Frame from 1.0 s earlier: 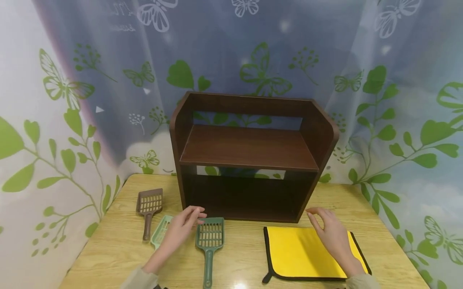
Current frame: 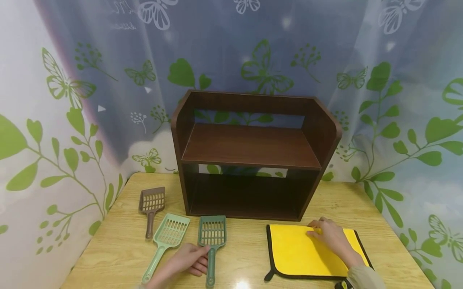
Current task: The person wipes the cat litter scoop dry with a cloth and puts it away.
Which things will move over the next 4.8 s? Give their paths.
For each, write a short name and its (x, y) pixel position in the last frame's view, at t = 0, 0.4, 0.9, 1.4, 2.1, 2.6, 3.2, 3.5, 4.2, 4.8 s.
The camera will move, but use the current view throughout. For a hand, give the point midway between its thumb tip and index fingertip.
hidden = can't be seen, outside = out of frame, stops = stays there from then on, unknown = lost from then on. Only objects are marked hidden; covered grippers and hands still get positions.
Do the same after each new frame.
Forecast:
dark green litter scoop: (212, 239) (210, 238) (209, 236) (215, 236) (224, 223) (226, 221) (228, 222) (229, 222) (232, 221) (239, 218)
yellow cloth with black trim: (316, 251) (317, 251) (318, 249) (322, 247) (327, 233) (325, 231) (322, 229) (323, 224) (309, 226) (302, 217)
left hand: (212, 249) (212, 244) (210, 242) (211, 238) (218, 224) (220, 221) (221, 222) (222, 223) (225, 223) (233, 221)
right hand: (303, 227) (306, 225) (312, 223) (325, 221) (339, 211) (335, 208) (335, 204) (337, 205) (324, 198) (289, 189)

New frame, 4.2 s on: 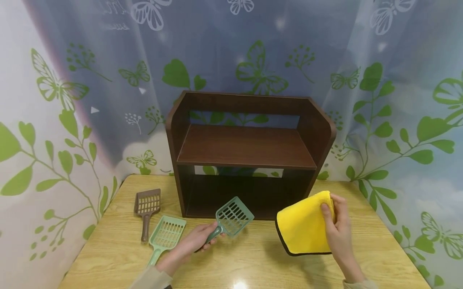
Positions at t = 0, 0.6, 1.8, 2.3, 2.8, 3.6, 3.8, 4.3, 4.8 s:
dark green litter scoop: (229, 222) (236, 219) (243, 217) (248, 218) (246, 218) (248, 216) (249, 215) (242, 212) (240, 209)
yellow cloth with black trim: (305, 226) (298, 217) (274, 207) (288, 209) (293, 215) (297, 212) (285, 211) (273, 204) (270, 204)
left hand: (222, 224) (229, 222) (241, 219) (243, 220) (238, 219) (242, 217) (245, 214) (243, 215) (236, 212)
right hand: (320, 198) (285, 189) (241, 210) (255, 196) (258, 201) (263, 196) (253, 199) (242, 207) (246, 214)

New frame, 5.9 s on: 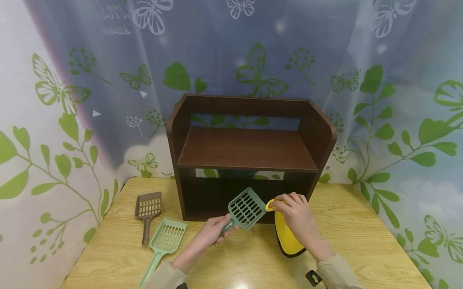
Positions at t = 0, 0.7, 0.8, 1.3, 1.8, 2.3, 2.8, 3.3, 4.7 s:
dark green litter scoop: (241, 214) (243, 211) (243, 211) (250, 215) (244, 209) (251, 216) (250, 227) (250, 232) (248, 223)
yellow cloth with black trim: (289, 230) (279, 234) (277, 236) (270, 237) (270, 236) (271, 237) (283, 230) (283, 232) (280, 233)
left hand: (234, 216) (235, 214) (236, 214) (242, 218) (236, 212) (242, 217) (236, 227) (238, 230) (231, 226)
right hand: (270, 205) (277, 197) (276, 198) (270, 195) (272, 196) (273, 193) (268, 196) (248, 210) (266, 193)

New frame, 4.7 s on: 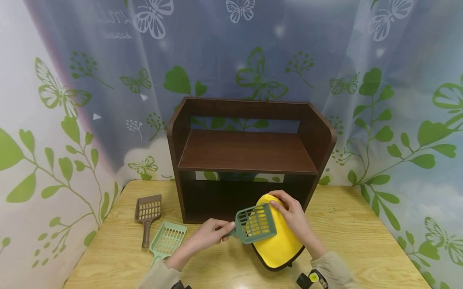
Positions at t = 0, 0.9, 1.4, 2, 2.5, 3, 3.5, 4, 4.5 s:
dark green litter scoop: (248, 226) (242, 210) (241, 206) (240, 206) (237, 208) (233, 207) (227, 180) (216, 143) (215, 138)
yellow cloth with black trim: (280, 235) (266, 229) (259, 234) (258, 234) (263, 226) (271, 228) (273, 230) stops
left hand: (232, 228) (236, 216) (237, 214) (237, 215) (232, 217) (225, 214) (219, 190) (210, 154) (213, 145)
right hand: (267, 195) (273, 194) (258, 203) (257, 203) (265, 195) (273, 196) (274, 199) stops

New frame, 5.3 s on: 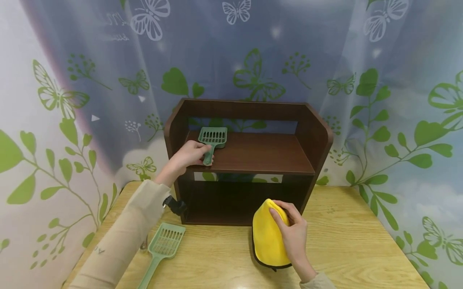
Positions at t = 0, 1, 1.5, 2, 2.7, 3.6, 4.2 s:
light green litter scoop: (163, 249) (163, 249) (163, 249) (163, 249) (161, 248) (184, 238) (209, 218)
yellow cloth with black trim: (270, 234) (271, 230) (269, 231) (267, 234) (266, 234) (270, 232) (277, 224)
left hand: (213, 149) (185, 162) (161, 193) (153, 234) (159, 258) (183, 243) (203, 217)
right hand: (270, 202) (272, 199) (270, 200) (267, 202) (267, 203) (271, 201) (277, 194)

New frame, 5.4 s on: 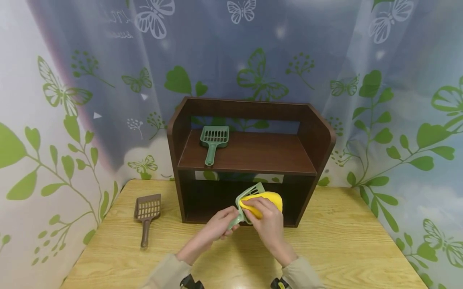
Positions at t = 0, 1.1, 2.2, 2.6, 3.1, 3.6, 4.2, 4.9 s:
light green litter scoop: (244, 204) (242, 209) (241, 211) (243, 213) (240, 207) (251, 207) (251, 214) (253, 214)
yellow cloth with black trim: (265, 204) (274, 230) (265, 206) (269, 211) (280, 230) (266, 236) (266, 230) (270, 234)
right hand: (242, 203) (265, 201) (247, 215) (260, 212) (277, 199) (277, 199) (274, 193) (278, 196)

